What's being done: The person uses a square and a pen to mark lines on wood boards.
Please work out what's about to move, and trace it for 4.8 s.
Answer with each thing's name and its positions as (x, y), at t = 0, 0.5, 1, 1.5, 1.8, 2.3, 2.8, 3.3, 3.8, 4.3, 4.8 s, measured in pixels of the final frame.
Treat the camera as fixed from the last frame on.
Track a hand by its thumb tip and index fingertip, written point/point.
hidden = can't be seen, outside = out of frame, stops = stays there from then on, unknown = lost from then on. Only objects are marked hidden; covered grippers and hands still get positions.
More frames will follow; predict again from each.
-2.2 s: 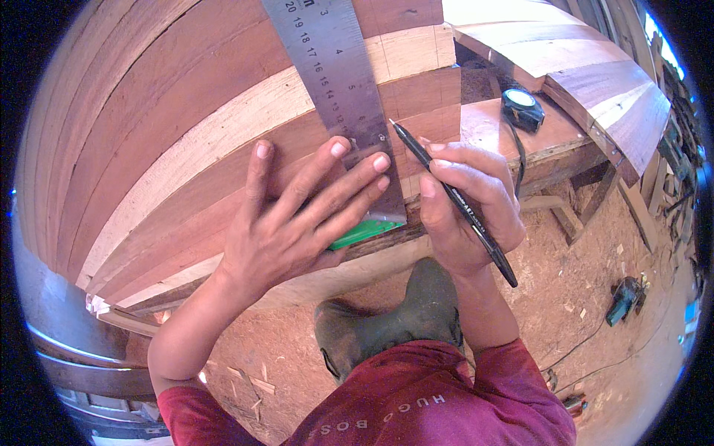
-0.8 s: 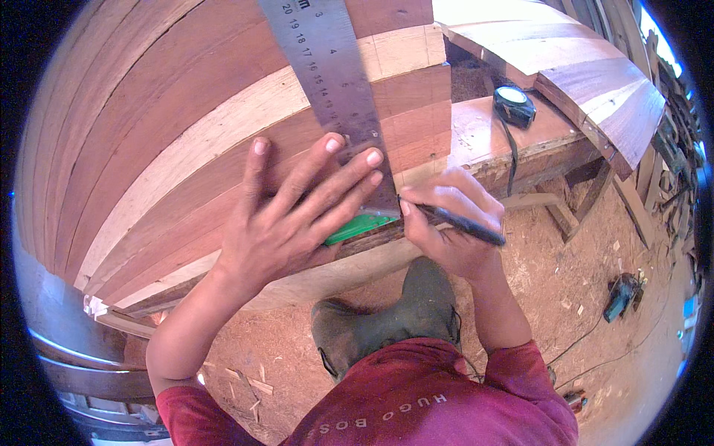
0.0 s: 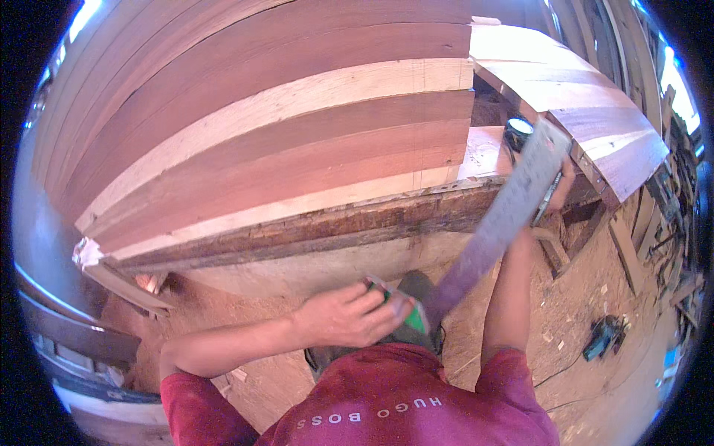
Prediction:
metal try square with green handle: (493, 236) (456, 283) (338, 308) (284, 340) (210, 392) (190, 253) (172, 212) (156, 206) stops
black pen: (547, 198) hidden hidden hidden hidden hidden hidden (46, 256) (43, 261) (45, 266) (47, 266)
left hand: (378, 314)/(403, 299) (419, 346)/(415, 322) (321, 320)/(314, 317) (247, 359)/(259, 335) (171, 409)/(178, 400) (193, 302)/(217, 294) (173, 258)/(191, 260) (155, 250)/(177, 259) (152, 249)/(174, 259) (150, 250)/(173, 261) (155, 249)/(179, 257)
right hand: (560, 166)/(567, 152) (521, 141)/(526, 131) (482, 179)/(488, 160) (490, 185)/(489, 161) outside unknown

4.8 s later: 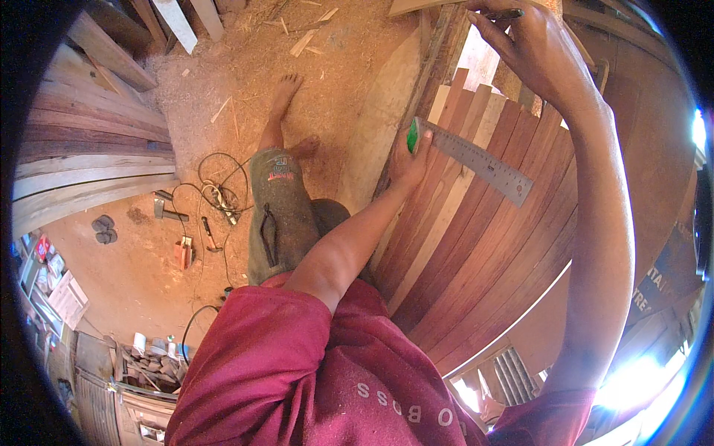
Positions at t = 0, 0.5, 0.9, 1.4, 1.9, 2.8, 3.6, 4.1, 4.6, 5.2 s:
black pen: (500, 14) (496, 18) (479, 25) (478, 30) (468, 37) (449, 59) (451, 58) (434, 88) (425, 99) (424, 103)
right hand: (484, 20)/(481, 10) (482, 26)/(478, 15) (475, 38)/(472, 30) (473, 41)/(470, 31) (465, 53)/(475, 48) (447, 72)/(450, 61) (449, 71)/(454, 61) (435, 98)/(444, 81) (425, 105)/(431, 95) (431, 104)/(433, 100)

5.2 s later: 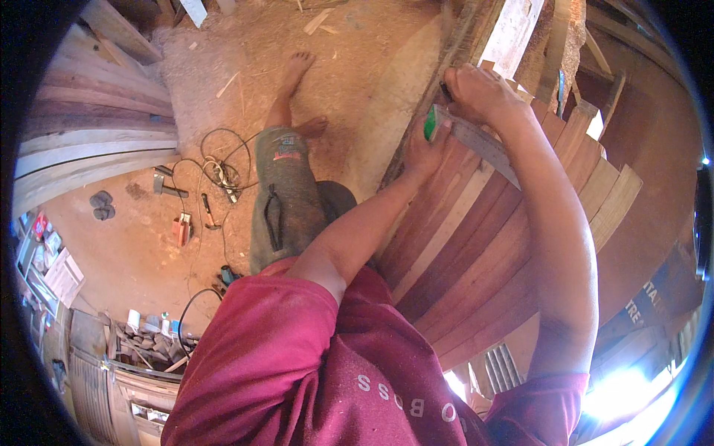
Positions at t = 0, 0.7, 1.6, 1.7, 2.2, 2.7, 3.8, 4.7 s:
black pen: (446, 91) (482, 68) (483, 64) (483, 65) (484, 65) (483, 65) (446, 87) (459, 91)
right hand: (454, 93)/(455, 89) (487, 80)/(486, 71) (480, 76)/(494, 59) (480, 76)/(494, 61) (481, 79)/(494, 62) (479, 77)/(494, 62) (446, 90)/(452, 80) (462, 93)/(467, 87)

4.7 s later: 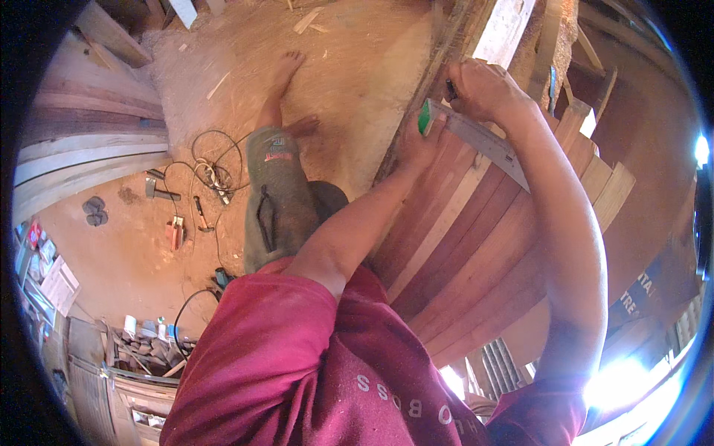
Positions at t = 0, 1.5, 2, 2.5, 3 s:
metal try square with green handle: (480, 137) (489, 123) (486, 120) (479, 117) (488, 123)
black pen: (451, 89) (492, 48) (456, 60) (443, 67) (460, 74)
left hand: (444, 118)/(425, 107) (449, 101)/(427, 96) stops
right hand: (454, 91)/(459, 85) (489, 55)/(501, 45) (455, 70)/(463, 55) (448, 66)/(449, 59) (467, 75)/(468, 66)

